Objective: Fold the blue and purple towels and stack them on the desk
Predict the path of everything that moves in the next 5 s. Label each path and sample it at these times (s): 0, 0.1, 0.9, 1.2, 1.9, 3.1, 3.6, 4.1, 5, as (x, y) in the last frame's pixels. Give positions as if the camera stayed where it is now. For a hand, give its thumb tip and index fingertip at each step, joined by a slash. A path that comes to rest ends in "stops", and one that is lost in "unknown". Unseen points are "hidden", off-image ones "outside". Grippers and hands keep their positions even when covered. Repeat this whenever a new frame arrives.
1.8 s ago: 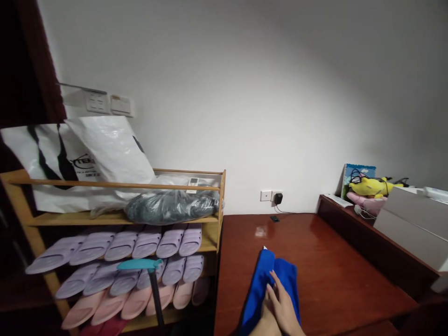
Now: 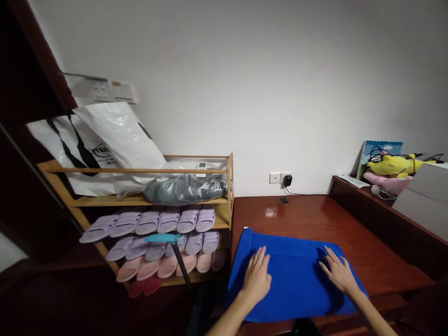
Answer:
blue towel: (294, 277) (296, 277) (295, 266) (296, 262) (295, 259) (300, 257) (301, 260) (295, 263) (301, 256)
left hand: (266, 277)/(269, 255) (281, 272)/(279, 254) (252, 255)/(250, 241) (263, 248)/(260, 235) (267, 239)/(265, 228) (250, 248)/(246, 237) (256, 273)/(253, 255) (256, 275)/(253, 257) (254, 249)/(250, 236)
right hand: (320, 269)/(320, 260) (310, 264)/(315, 253) unknown

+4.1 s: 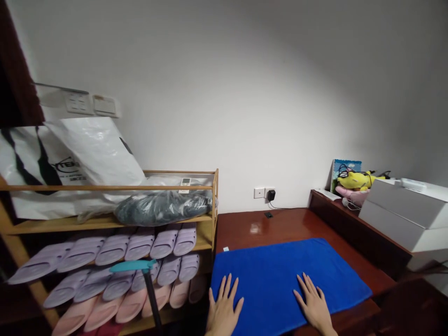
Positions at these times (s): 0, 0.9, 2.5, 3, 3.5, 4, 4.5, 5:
blue towel: (280, 280) (286, 272) (287, 274) (286, 279) (285, 269) (270, 237) (257, 237) (265, 239)
left hand: (241, 298)/(238, 278) (239, 269)/(236, 255) (267, 242)/(266, 239) (285, 238)/(281, 234) (277, 223)/(274, 221) (241, 195)/(242, 195) (225, 195)/(225, 195) (230, 192)/(230, 194)
right hand: (298, 292)/(299, 275) (328, 275)/(325, 265) unknown

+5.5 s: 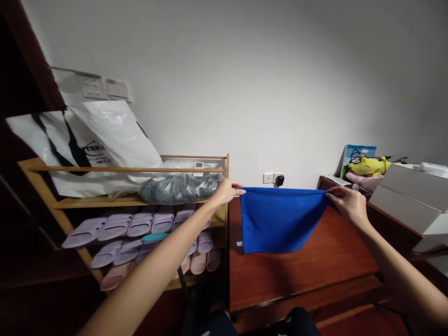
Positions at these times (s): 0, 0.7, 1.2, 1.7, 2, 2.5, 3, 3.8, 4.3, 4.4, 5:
blue towel: (280, 219) (277, 240) (275, 237) (278, 258) (274, 266) (266, 256) (264, 256) (267, 264) (265, 255) (265, 253) (265, 250)
left hand: (247, 192)/(245, 189) (239, 204)/(239, 202) (228, 209)/(226, 209) (218, 233)/(212, 236) (227, 233)/(223, 234) (240, 218)/(236, 222) (257, 232)/(259, 224) (258, 258)/(255, 243) (260, 264)/(256, 247) (259, 261)/(256, 245) (255, 272)/(253, 254)
right hand: (327, 193)/(328, 192) (333, 208)/(334, 205) (327, 213)/(327, 210) (354, 226)/(355, 227) (321, 226)/(322, 228) (290, 218)/(292, 223) (266, 229)/(264, 221) (273, 253)/(280, 240) (269, 256)/(271, 242) (270, 252)/(273, 241) (281, 260)/(286, 246)

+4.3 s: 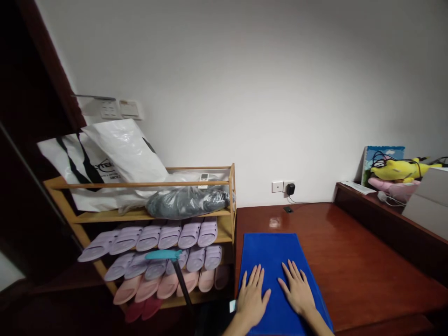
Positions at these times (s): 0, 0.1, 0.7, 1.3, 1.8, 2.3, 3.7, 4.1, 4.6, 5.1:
blue towel: (276, 280) (276, 277) (275, 273) (275, 273) (274, 271) (270, 263) (275, 276) (270, 258) (268, 250) (261, 227)
left hand: (269, 292)/(265, 269) (268, 288)/(264, 267) (264, 302)/(262, 278) (264, 299)/(260, 276) (258, 279)/(255, 259) (259, 245)/(259, 233) (272, 284)/(271, 264) (267, 283)/(263, 264) (265, 298)/(265, 275) (259, 254)/(259, 243)
right hand: (280, 281)/(283, 264) (281, 277)/(285, 262) (295, 287)/(300, 269) (296, 286)/(301, 269) (270, 266)/(271, 254) (271, 242)/(274, 234) (284, 303)/(283, 277) (279, 294)/(283, 271) (280, 301)/(285, 278) (271, 259)/(277, 245)

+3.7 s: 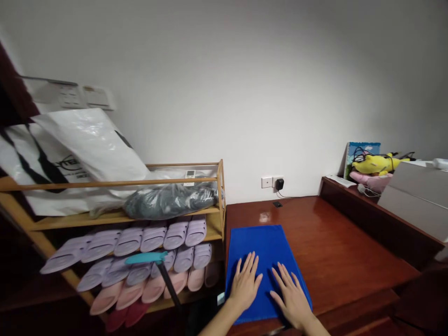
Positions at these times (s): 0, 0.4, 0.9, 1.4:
blue towel: (263, 269) (258, 251) (257, 244) (250, 222)
left hand: (260, 277)/(259, 258) (256, 276)/(252, 258) (254, 291)/(254, 268) (248, 248)/(248, 238)
right hand: (272, 293)/(271, 269) (267, 285)/(272, 263) (268, 292)/(273, 269) (259, 252)/(266, 238)

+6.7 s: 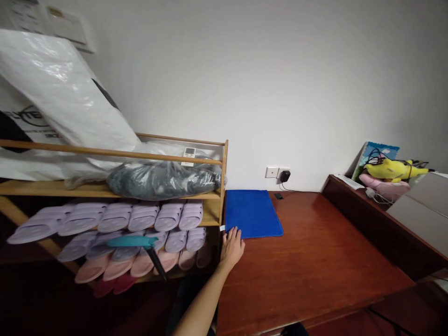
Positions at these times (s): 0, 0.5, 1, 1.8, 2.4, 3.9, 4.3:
bundle of blue and green towels: hidden hidden (368, 273) (322, 240) (321, 228) stops
purple towel: hidden hidden (357, 240) (331, 234) (329, 216) (301, 271) (290, 279)
left hand: (240, 240)/(241, 230) (239, 240)/(240, 229) (238, 238)/(240, 224) (244, 235)/(241, 222) (244, 235)/(241, 222) (258, 276)/(261, 262) (273, 317)/(283, 282)

